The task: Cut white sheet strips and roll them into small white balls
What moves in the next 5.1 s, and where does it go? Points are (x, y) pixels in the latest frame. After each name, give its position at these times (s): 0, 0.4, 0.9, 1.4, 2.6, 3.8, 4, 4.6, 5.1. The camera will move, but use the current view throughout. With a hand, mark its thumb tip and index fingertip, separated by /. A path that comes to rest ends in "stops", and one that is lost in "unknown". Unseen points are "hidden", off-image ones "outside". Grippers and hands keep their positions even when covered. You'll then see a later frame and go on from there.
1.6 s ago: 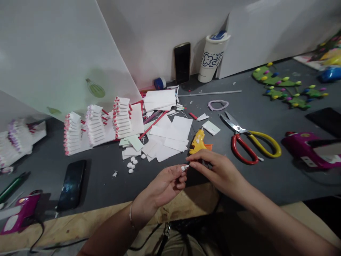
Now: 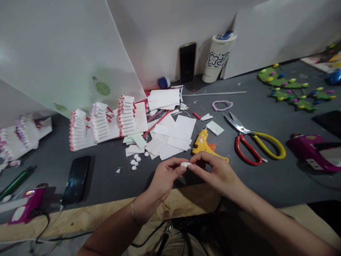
left hand: (189, 167)/(187, 162) (187, 165)/(187, 163) (187, 167)/(188, 168) (190, 171)/(191, 168) (191, 173)/(189, 168) (183, 170)/(189, 168) (183, 170)/(189, 166) (183, 164)/(184, 168) (191, 174)/(187, 173)
right hand: (190, 163)/(191, 166) (193, 165)/(189, 170) (192, 166)/(191, 170) (192, 169)/(194, 173) (190, 170)/(190, 172) (190, 169)/(188, 172) (189, 167)/(188, 171) (192, 163)/(192, 164) (191, 169)/(189, 173)

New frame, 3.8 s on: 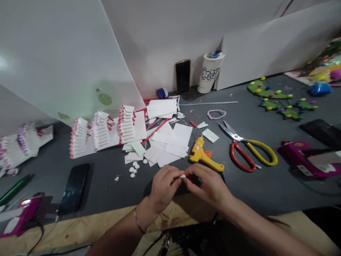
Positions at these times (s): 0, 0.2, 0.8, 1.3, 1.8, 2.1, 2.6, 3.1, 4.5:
small white rolled ball: (183, 176) (183, 175) (179, 171) (184, 177) (133, 178) (126, 177) (128, 178) hidden hidden
left hand: (181, 177)/(186, 175) (180, 177)/(187, 173) (181, 171)/(182, 175) (188, 181)/(185, 181) (134, 181)/(136, 175) (126, 181)/(127, 178) (128, 180)/(131, 175) (128, 174)/(138, 167) (132, 169)/(138, 166)
right hand: (187, 176)/(186, 179) (187, 174)/(185, 178) (189, 170)/(189, 171) (188, 176)/(187, 180) (187, 176)/(193, 181) (183, 181)/(187, 184) (196, 169)/(196, 166) (237, 152)/(235, 165) (213, 153)/(212, 151)

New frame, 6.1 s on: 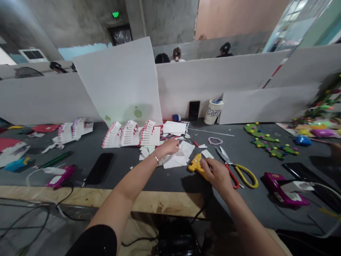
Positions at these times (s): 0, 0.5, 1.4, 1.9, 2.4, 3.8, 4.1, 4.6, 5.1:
white sheet strip: hidden (181, 175) (166, 180) (175, 184) (172, 183) (173, 185) stops
left hand: (177, 149)/(178, 148) (179, 180)/(177, 173) (166, 197)/(167, 184) (165, 188)/(168, 187) (160, 185)/(162, 186) (158, 181)/(155, 184) (157, 181)/(154, 184) (157, 179)/(158, 174) (184, 213)/(181, 189)
right hand: (201, 161)/(202, 168) (187, 173)/(187, 173) (178, 184)/(177, 186) (184, 185)/(181, 184) (182, 184)/(182, 187) (185, 181)/(191, 187) (184, 181)/(191, 188) (185, 181)/(191, 182) (187, 180)/(191, 180)

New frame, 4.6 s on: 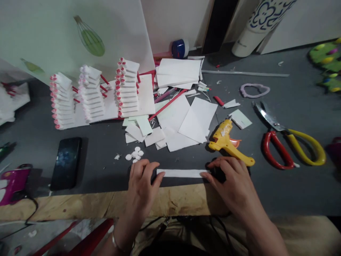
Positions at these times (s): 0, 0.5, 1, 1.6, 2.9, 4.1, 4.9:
left hand: (158, 171)/(157, 165) (203, 211)/(195, 179) (198, 206)/(196, 181) (165, 200)/(165, 185) (162, 175)/(165, 175) (169, 172)/(167, 173) (161, 168)/(166, 169)
right hand: (204, 170)/(209, 167) (205, 169)/(210, 166) (191, 204)/(191, 177) (189, 208)/(190, 178) (199, 179)/(195, 175) (200, 170)/(200, 172) (212, 171)/(202, 170)

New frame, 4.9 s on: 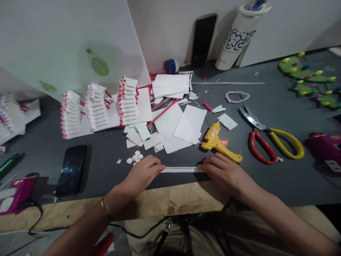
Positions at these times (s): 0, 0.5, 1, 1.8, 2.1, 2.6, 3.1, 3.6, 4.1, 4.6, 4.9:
left hand: (160, 169)/(165, 170) (156, 173)/(166, 170) (155, 182)/(171, 172) (185, 188)/(184, 168) (188, 193)/(184, 168) (179, 186)/(181, 169) (173, 187)/(169, 168) (161, 170)/(163, 166) (158, 172)/(164, 169) (166, 165)/(166, 168) (168, 165)/(166, 169)
right hand: (206, 169)/(197, 170) (212, 174)/(198, 168) (218, 185)/(200, 170) (217, 187)/(201, 171) (218, 186)/(203, 170) (177, 193)/(184, 168) (187, 199)/(195, 169) (188, 201)/(196, 169) (189, 196)/(195, 170) (198, 168)/(199, 173) (200, 168)/(200, 168)

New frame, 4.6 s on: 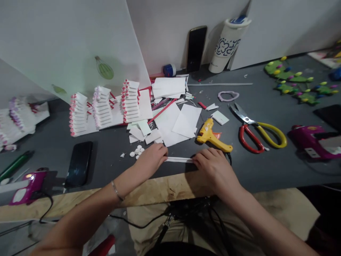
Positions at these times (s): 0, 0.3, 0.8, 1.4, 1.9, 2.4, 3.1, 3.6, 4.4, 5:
white sheet strip: (180, 160) (181, 160) (180, 158) (181, 158) (182, 158) (182, 159) (181, 160) (182, 160) (184, 159) (215, 136)
left hand: (166, 157)/(165, 159) (167, 157)/(166, 161) (165, 157)/(167, 159) (168, 156)/(173, 157) (166, 161)/(174, 159) (163, 159)/(164, 161) (159, 163)/(162, 164) (165, 159)/(164, 159) (166, 160)/(169, 161) (199, 152)/(200, 152)
right hand: (195, 159)/(195, 163) (196, 159)/(196, 159) (195, 158)/(194, 159) (198, 156)/(193, 160) (203, 165)/(193, 160) (210, 176)/(196, 161) (209, 176)/(196, 163) (209, 177)/(195, 163) (201, 158)/(200, 163) unknown

